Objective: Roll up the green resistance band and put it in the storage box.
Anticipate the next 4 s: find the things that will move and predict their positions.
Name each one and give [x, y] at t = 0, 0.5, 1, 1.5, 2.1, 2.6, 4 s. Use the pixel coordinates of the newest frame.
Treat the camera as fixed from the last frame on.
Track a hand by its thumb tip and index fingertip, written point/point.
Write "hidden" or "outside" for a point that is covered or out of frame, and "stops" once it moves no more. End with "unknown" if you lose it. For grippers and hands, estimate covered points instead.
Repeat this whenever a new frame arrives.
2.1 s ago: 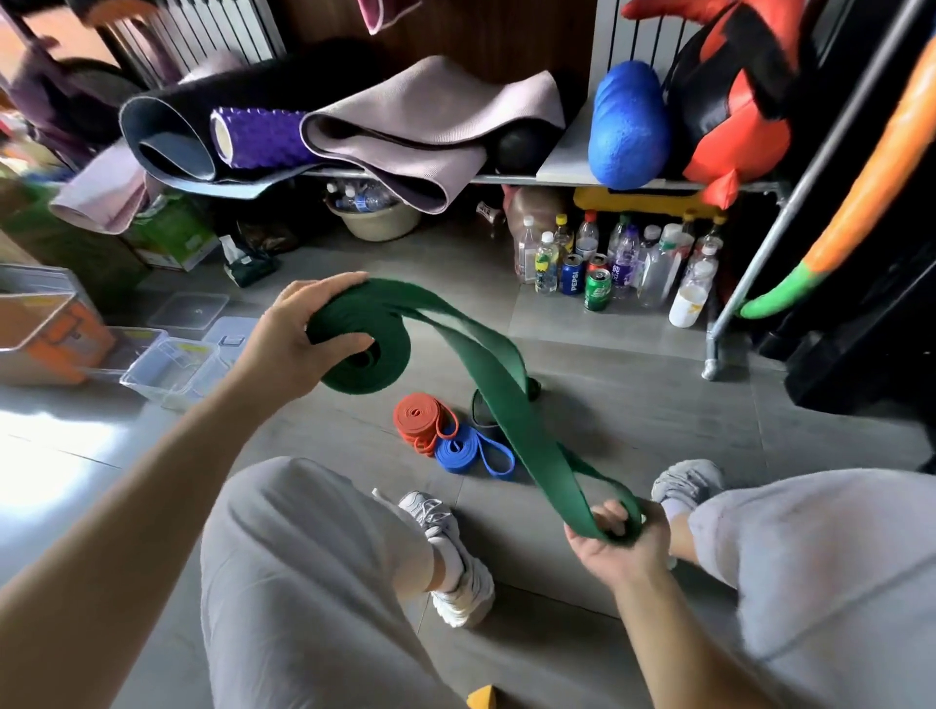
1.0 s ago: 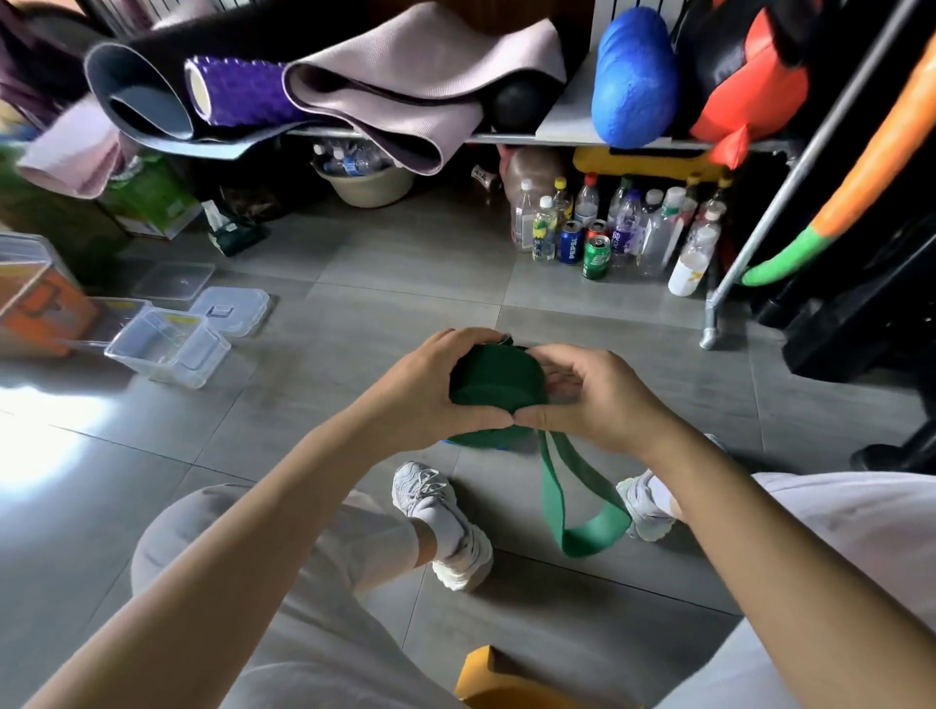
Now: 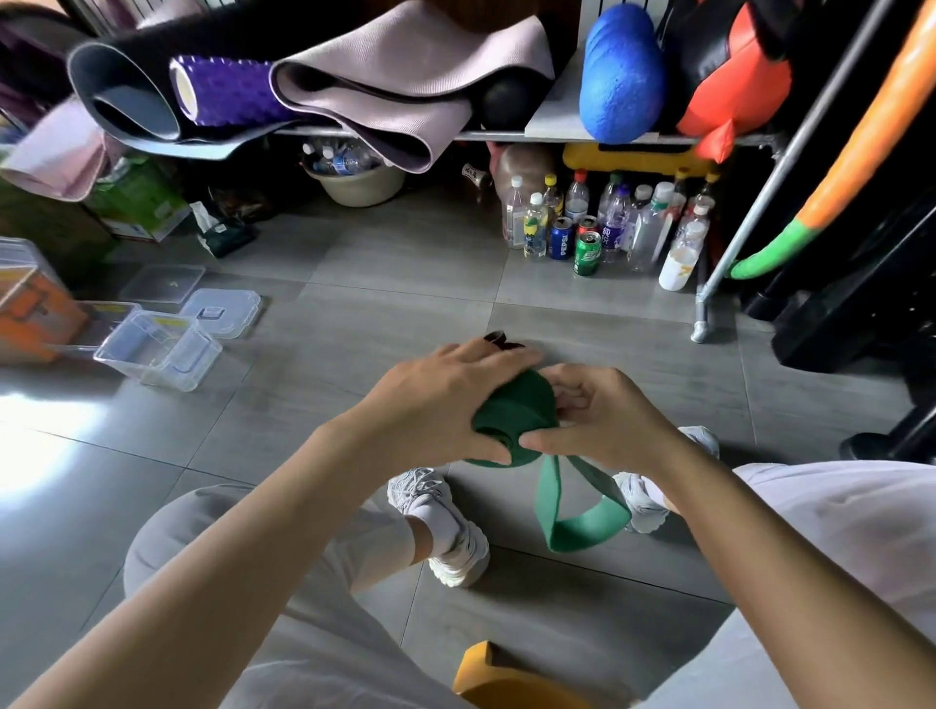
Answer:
green resistance band: [516, 417] [499, 386] [511, 388] [510, 398] [502, 415] [493, 401] [486, 417]
left hand: [511, 443]/[539, 343] [489, 400]/[492, 316] [504, 415]/[488, 316] [512, 409]/[522, 313] [512, 425]/[504, 354] [495, 409]/[479, 344] [484, 396]/[476, 338]
right hand: [528, 442]/[520, 393] [539, 428]/[529, 363] [541, 419]/[534, 361] [545, 417]/[532, 353] [521, 425]/[512, 370] [552, 430]/[545, 374] [527, 361]/[511, 339]

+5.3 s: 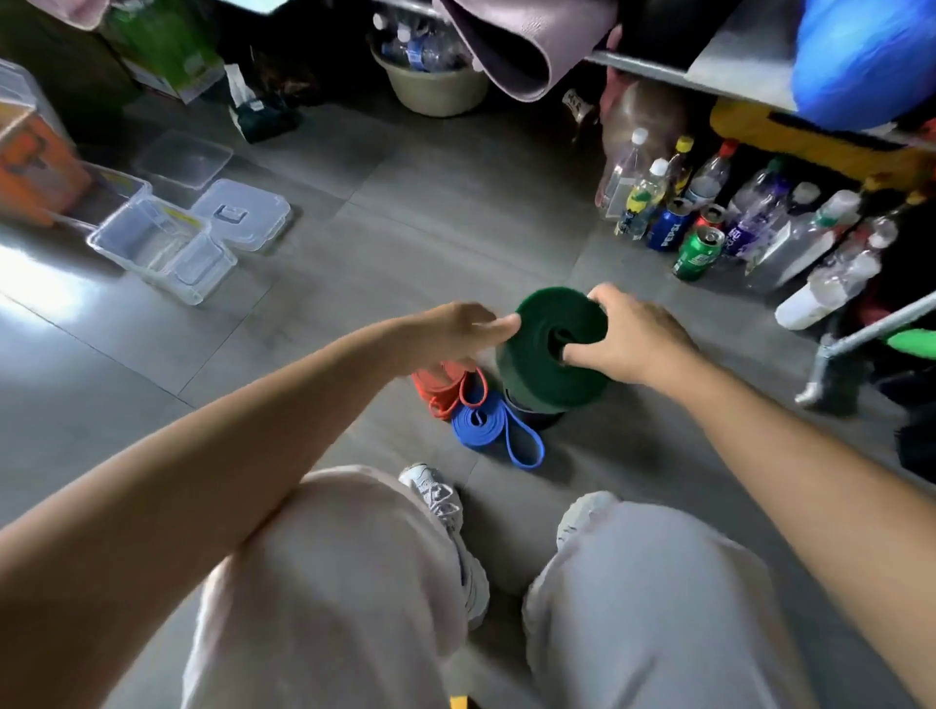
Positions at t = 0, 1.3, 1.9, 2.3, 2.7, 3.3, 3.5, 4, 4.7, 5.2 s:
green resistance band: [553, 348] [525, 469] [535, 472] [564, 444] [555, 333] [425, 159] [311, 7] hidden hidden outside
blue resistance band: [478, 421] [483, 427] [476, 467] [485, 404] [403, 318] [287, 161] [102, 45] hidden hidden outside
left hand: [521, 317]/[505, 327] [488, 417]/[478, 430] [479, 458]/[458, 455] [472, 420]/[452, 403] [385, 334]/[357, 295] [260, 144]/[248, 117] outside unknown
right hand: [556, 350]/[585, 316] [528, 463]/[554, 452] [539, 469]/[565, 455] [570, 448]/[595, 418] [557, 339]/[595, 292] [433, 148]/[432, 108] outside unknown

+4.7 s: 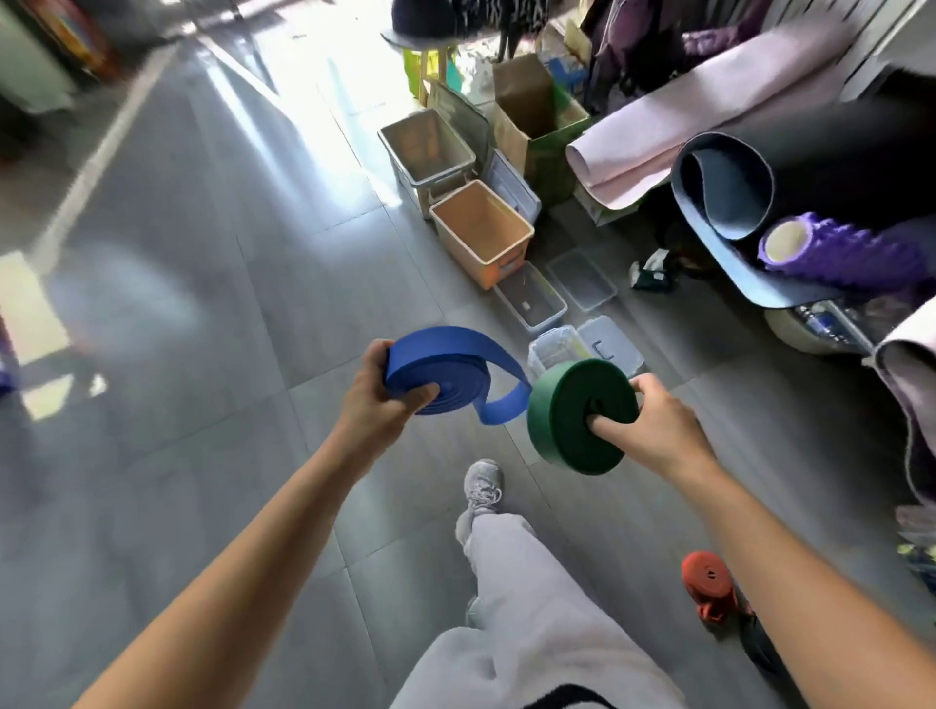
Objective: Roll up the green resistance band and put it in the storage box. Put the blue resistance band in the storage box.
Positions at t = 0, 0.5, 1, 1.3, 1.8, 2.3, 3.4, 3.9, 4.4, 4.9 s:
green resistance band: [582, 417] [543, 271] [576, 205] [574, 232] [539, 312] [538, 299] [530, 305] stops
blue resistance band: [439, 371] [429, 195] [497, 124] [522, 176] [496, 280] [489, 298] [565, 312] [571, 359] [558, 371] [560, 373]
left hand: [440, 388]/[416, 357] [423, 200]/[413, 186] [485, 130]/[484, 114] [506, 183]/[513, 157] [489, 279]/[497, 269] [483, 299]/[487, 289] [563, 312]/[567, 307] [568, 359]/[564, 361] [552, 364]/[553, 364] [534, 343]/[542, 342]
right hand: [588, 417]/[617, 396] [544, 269]/[575, 263] [577, 202]/[607, 208] [575, 228]/[599, 238] [539, 310]/[558, 316] [535, 297]/[555, 304] [569, 324]/[581, 315] [580, 364]/[581, 357] [569, 377]/[571, 383] [543, 384]/[561, 386]

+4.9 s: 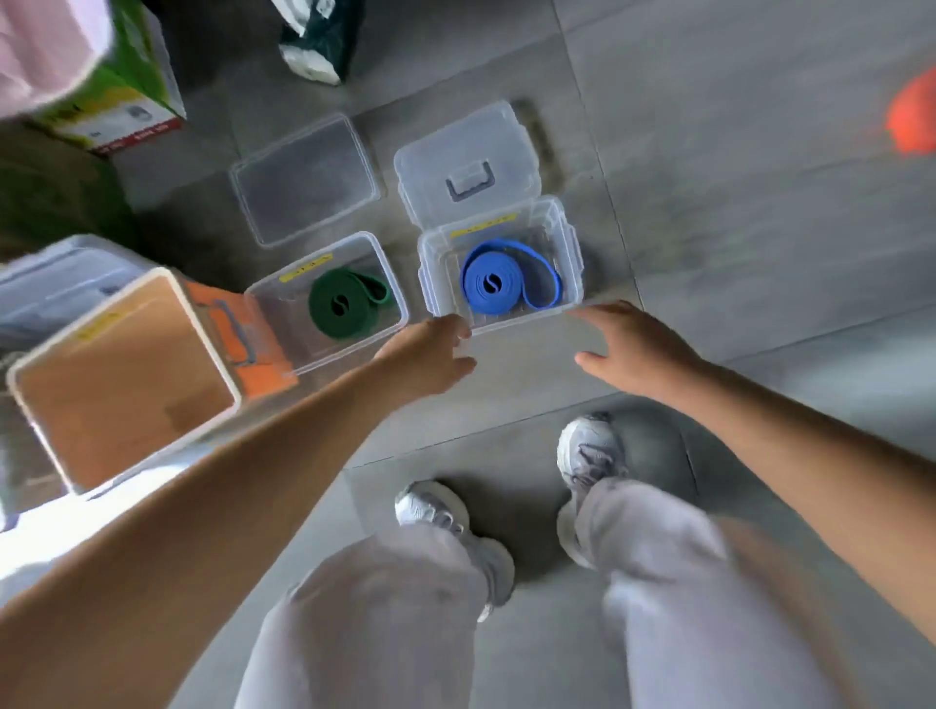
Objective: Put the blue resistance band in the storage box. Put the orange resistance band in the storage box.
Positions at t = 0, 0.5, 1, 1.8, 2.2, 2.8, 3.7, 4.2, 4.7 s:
left hand: [473, 356]/[465, 329] outside unknown
right hand: [578, 353]/[578, 305] outside unknown

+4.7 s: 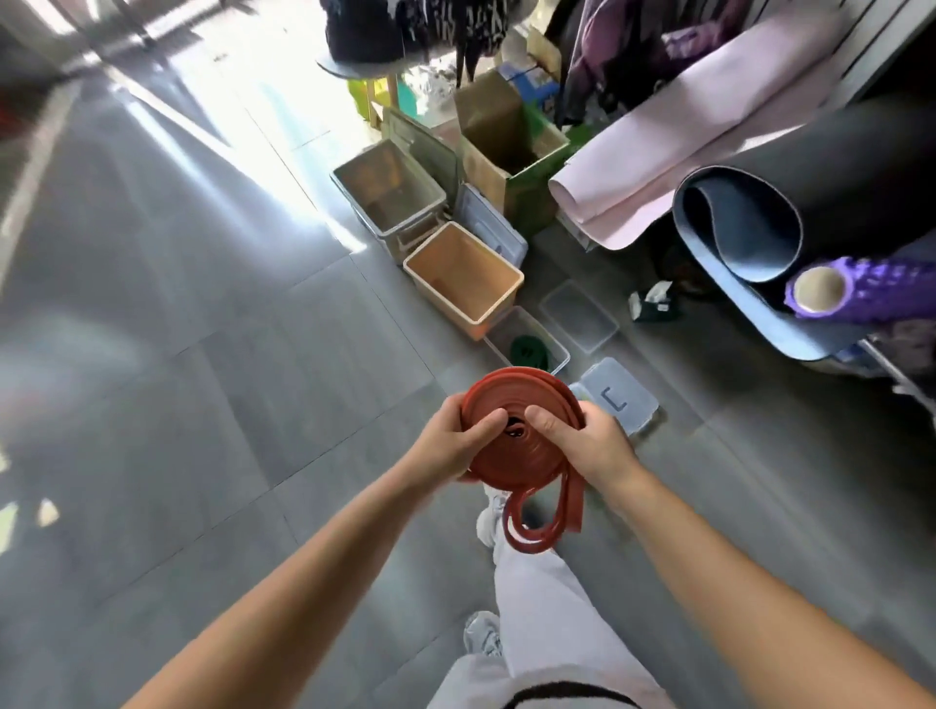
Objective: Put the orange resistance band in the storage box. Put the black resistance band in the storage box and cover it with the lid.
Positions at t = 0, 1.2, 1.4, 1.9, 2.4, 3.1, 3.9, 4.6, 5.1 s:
orange resistance band: [519, 428] [309, 66] [331, 83] [383, 178] [401, 213] [399, 214] [376, 175] [320, 81] hidden
left hand: [504, 405]/[493, 397] [307, 52]/[303, 61] [332, 72]/[328, 79] [385, 168]/[382, 171] [403, 204]/[401, 207] [399, 202]/[401, 201] [323, 36]/[337, 38] [354, 201]/[371, 193] [674, 427]/[702, 431]
right hand: [524, 412]/[533, 415] [321, 74]/[331, 85] [338, 79]/[356, 111] [388, 173]/[397, 197] [408, 209]/[418, 231] [407, 216]/[422, 228] [306, 87]/[331, 104] [357, 239]/[398, 267] [500, 471]/[529, 505]

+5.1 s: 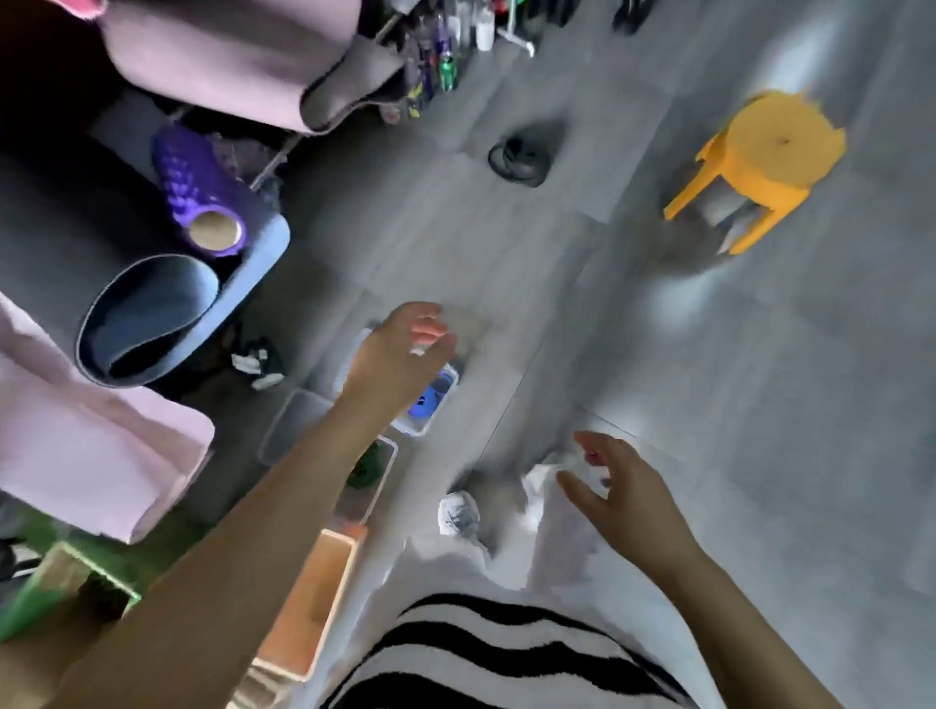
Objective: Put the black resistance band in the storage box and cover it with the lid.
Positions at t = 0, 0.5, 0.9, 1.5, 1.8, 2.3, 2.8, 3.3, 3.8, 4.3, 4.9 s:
black resistance band: [522, 161] [522, 161] [522, 161] [522, 161] [522, 161] [531, 161] [529, 157] [529, 164] [532, 158] [548, 106] [582, 4]
left hand: [448, 338]/[444, 315] [533, 188]/[528, 169] [537, 30]/[533, 15] [539, 131]/[538, 140] [527, 153]/[540, 176] [519, 159]/[511, 179] [518, 162]/[507, 164] [517, 164]/[513, 183] [519, 146]/[516, 168] [541, 96]/[528, 102] outside/[547, 32]
right hand: [560, 476]/[569, 434] [624, 106]/[626, 94] [592, 20]/[595, 19] [560, 102]/[558, 102] [534, 139]/[527, 139] [509, 141]/[507, 142] [520, 138]/[518, 128] [523, 152]/[509, 162] [524, 148]/[526, 161] [544, 98]/[538, 113] outside/[561, 15]

